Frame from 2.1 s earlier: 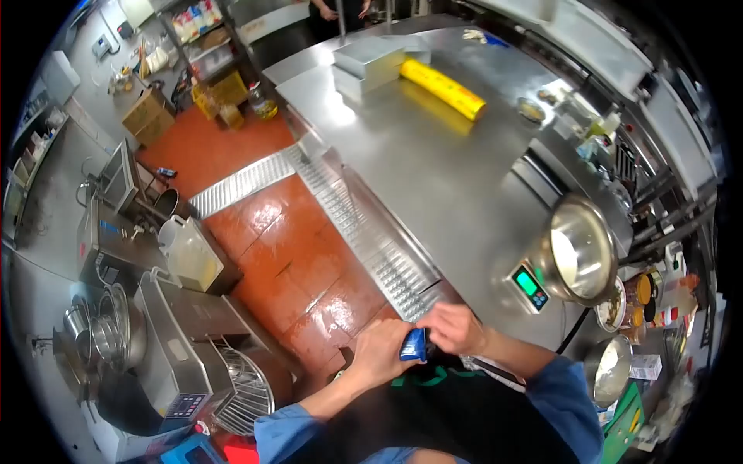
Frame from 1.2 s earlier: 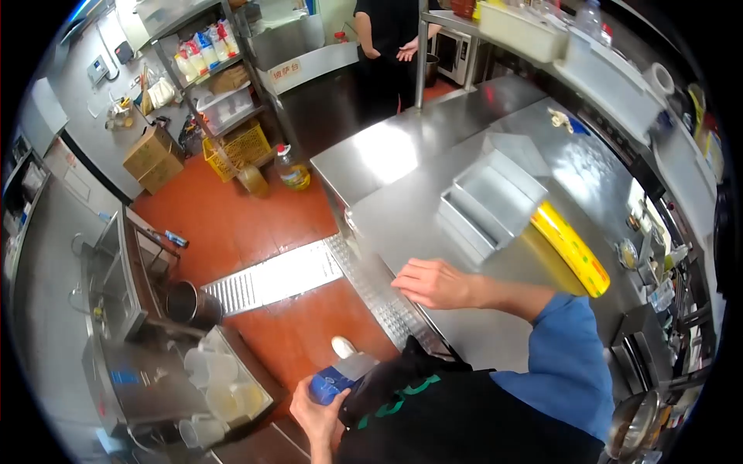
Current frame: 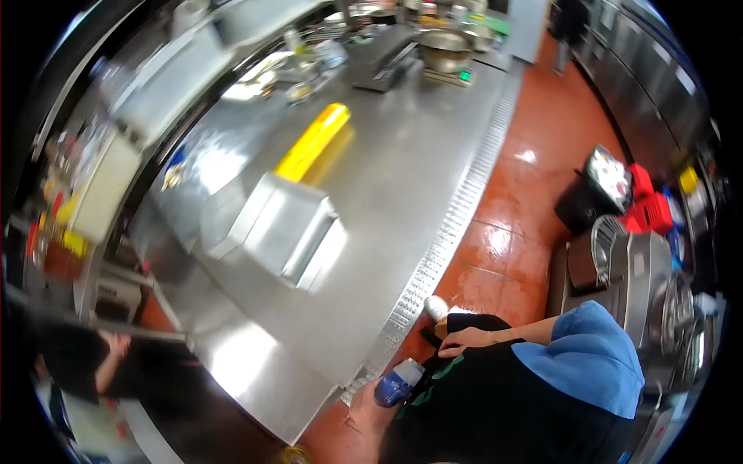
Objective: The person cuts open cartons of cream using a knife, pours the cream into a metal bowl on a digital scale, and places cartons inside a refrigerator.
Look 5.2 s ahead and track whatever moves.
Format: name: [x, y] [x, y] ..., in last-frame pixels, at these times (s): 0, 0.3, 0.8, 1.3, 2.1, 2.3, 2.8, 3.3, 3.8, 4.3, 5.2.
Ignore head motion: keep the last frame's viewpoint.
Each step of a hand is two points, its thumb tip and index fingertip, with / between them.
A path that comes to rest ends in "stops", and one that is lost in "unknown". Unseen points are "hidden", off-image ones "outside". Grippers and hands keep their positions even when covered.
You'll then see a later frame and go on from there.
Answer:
blue cream carton: [398, 383] [487, 283] [539, 142] [519, 62] [509, 38] [513, 30] [510, 21] [505, 24] [501, 32] [503, 31] [511, 35]
black-handled chef's knife: hidden hidden hidden [490, 28] [490, 28] [487, 25] [495, 28] [513, 33] [522, 31] [520, 26] [521, 24]
left hand: [401, 393]/[382, 382] [492, 297]/[477, 275] [540, 148]/[526, 131] [522, 66]/[511, 56] [512, 41]/[504, 33] [517, 33]/[508, 26] [514, 24]/[505, 17] [509, 26]/[498, 19] [507, 36]/[501, 34] [497, 25]/[499, 32] [505, 32]/[508, 35]
right hand: [442, 356]/[442, 353] [514, 293]/[511, 297] [553, 166]/[549, 169] [589, 214]/[590, 219] [514, 29]/[514, 30] [499, 30]/[500, 29] [503, 27]/[502, 29] [521, 31]/[524, 36] [532, 32]/[527, 32] [531, 26]/[526, 25] [529, 22]/[524, 22]

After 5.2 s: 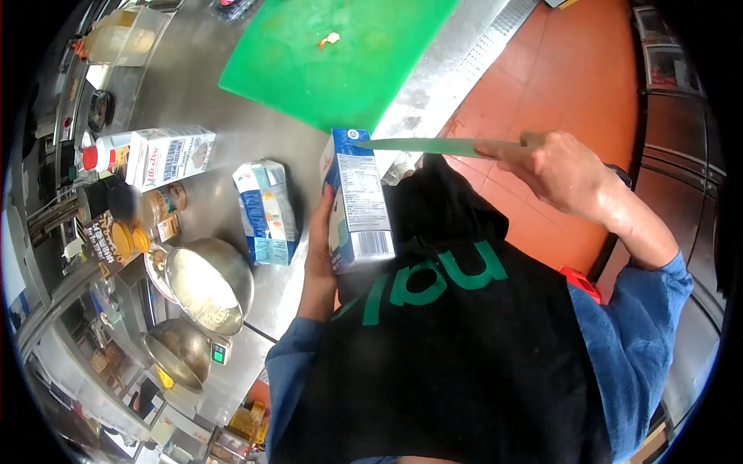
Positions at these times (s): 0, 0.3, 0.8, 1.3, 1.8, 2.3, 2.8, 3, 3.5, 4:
blue cream carton: [356, 200] [353, 199] [346, 200] [342, 203] [341, 197] [323, 199] [285, 311] [295, 365] [296, 431] [282, 401]
black-handled chef's knife: [453, 147] [449, 157] [420, 185] [415, 177] [402, 183] [402, 119] [312, 87] stops
left hand: [329, 187]/[356, 179] [329, 192]/[352, 182] [318, 204]/[340, 193] [310, 213]/[334, 204] [309, 200]/[334, 191] [305, 211]/[335, 210] [281, 337]/[267, 301] [298, 376]/[274, 353] [312, 419]/[297, 416] [299, 393]/[279, 390]
right hand: [509, 165]/[486, 141] [499, 182]/[484, 161] [454, 221]/[444, 196] [462, 215]/[447, 193] [439, 213]/[425, 191] [443, 142]/[425, 132] [338, 92]/[320, 71] [257, 355]/[202, 346] [300, 446]/[278, 441] [278, 410]/[265, 408]

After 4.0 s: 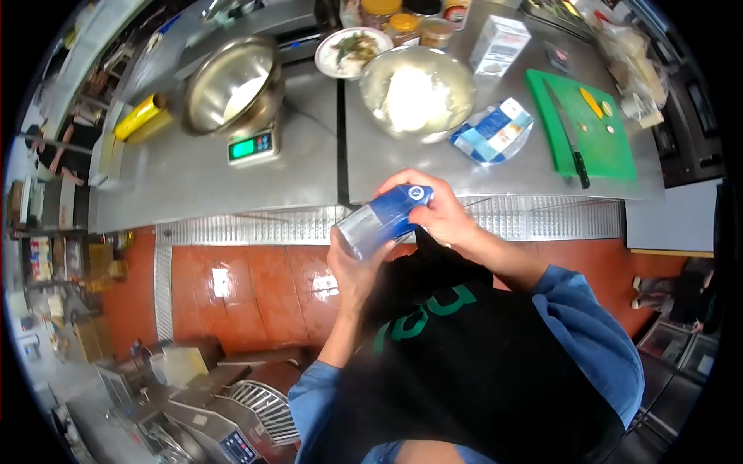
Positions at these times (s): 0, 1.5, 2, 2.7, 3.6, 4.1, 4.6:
blue cream carton: [382, 220] [491, 145] [504, 140] [499, 160] [503, 162] [505, 160] [508, 154]
black-handled chef's knife: [568, 132] [568, 132] [571, 133] [512, 150] [525, 177] [522, 142] [529, 171]
left hand: [391, 240]/[357, 217] [494, 158]/[483, 125] [500, 133]/[498, 125] [502, 148]/[501, 139] [502, 145]/[503, 141] [504, 145]/[506, 143] [506, 137]/[508, 136]
right hand: [397, 214]/[385, 193] [530, 135]/[527, 112] [573, 162]/[579, 149] [538, 207]/[544, 171] [540, 239]/[548, 220] [541, 201]/[543, 192] [555, 223]/[557, 207]

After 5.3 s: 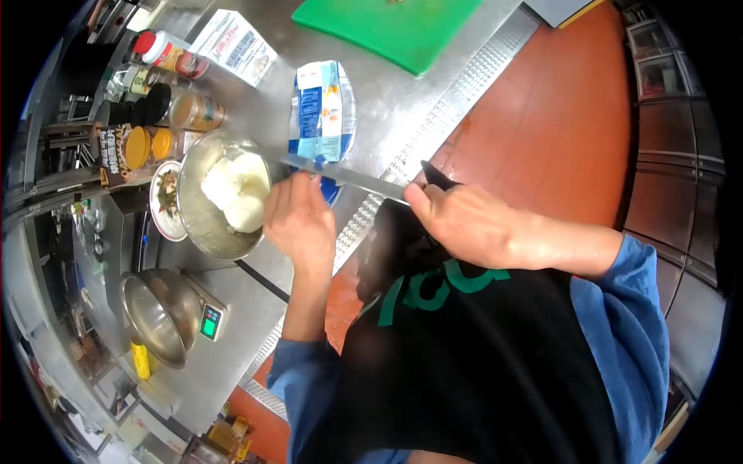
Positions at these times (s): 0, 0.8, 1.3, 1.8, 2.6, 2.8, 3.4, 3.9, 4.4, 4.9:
blue cream carton: [326, 186] [312, 190] [302, 189] [308, 185] [301, 197] [300, 200] [289, 210] [301, 220] [290, 256] [174, 359]
black-handled chef's knife: [362, 182] [380, 34] [390, 35] [390, 35] [390, 35] [390, 35] [390, 35] [390, 35] [390, 35] hidden
left hand: [314, 177]/[309, 182] [323, 194]/[288, 170] [324, 190]/[289, 176] [320, 196]/[290, 184] [312, 224]/[275, 175] [315, 223]/[260, 176] [313, 248]/[262, 224] [297, 278]/[266, 255] [261, 346]/[255, 333] [210, 371]/[173, 328]
right hand: [431, 211]/[419, 198] [404, 53]/[400, 40] [332, 163]/[320, 157] [343, 35]/[341, 47] [499, 372]/[515, 374] [539, 336]/[547, 334] [401, 300]/[408, 298] [302, 256]/[327, 211] [293, 261]/[317, 252] [161, 383]/[144, 347]

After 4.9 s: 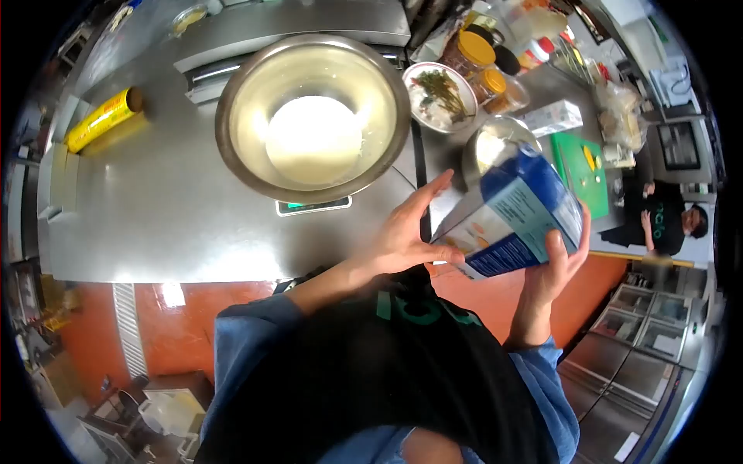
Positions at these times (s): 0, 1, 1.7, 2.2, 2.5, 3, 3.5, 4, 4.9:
blue cream carton: [511, 218] [413, 159] [430, 136] [426, 153] [414, 143] [392, 163] [414, 122] [449, 106] [496, 132]
left hand: [457, 262]/[447, 177] [428, 200]/[455, 177] [320, 297]/[315, 277] [290, 309]/[309, 306] [292, 299]/[309, 300] [293, 298]/[310, 302] [293, 300]/[309, 303] [290, 299]/[307, 301] [297, 306]/[307, 303]
right hand: [550, 231]/[568, 195] [418, 144]/[410, 68] [437, 113]/[414, 44] [442, 130]/[410, 53] [434, 125]/[425, 38] [412, 148]/[370, 75] [430, 113]/[448, 26] [486, 111]/[533, 56] [549, 166]/[582, 136]

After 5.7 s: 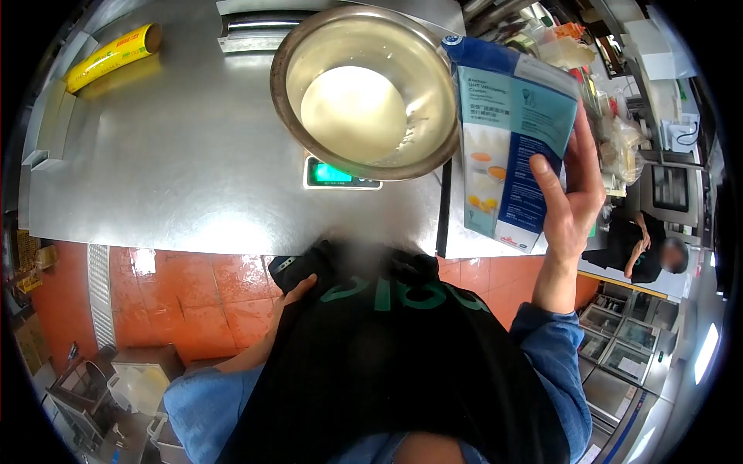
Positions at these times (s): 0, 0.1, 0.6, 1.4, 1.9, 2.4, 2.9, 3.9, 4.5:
blue cream carton: [513, 142] [509, 142] [559, 129] [532, 163] [531, 248] [568, 266] [576, 201] [576, 175] [576, 175]
black-handled chef's knife: hidden hidden hidden hidden [568, 212] [568, 212] [568, 212] [558, 239] [531, 293]
white carton: hidden hidden hidden hidden [567, 142] [567, 142] [567, 143] [565, 246] [562, 248]
left hand: [309, 279]/[322, 287] [309, 279]/[322, 288] [312, 282]/[320, 285] [332, 262]/[306, 219] [501, 272]/[507, 230] [570, 250]/[570, 228] [574, 149]/[577, 128] [571, 256]/[579, 237] [563, 259]/[576, 245]
right hand: [530, 156]/[571, 101] [527, 157]/[565, 99] [588, 152]/[628, 131] [544, 230]/[608, 204] [556, 286]/[588, 253] [576, 272]/[584, 274] [586, 210]/[593, 214] [553, 260]/[552, 263] [536, 321]/[532, 321]

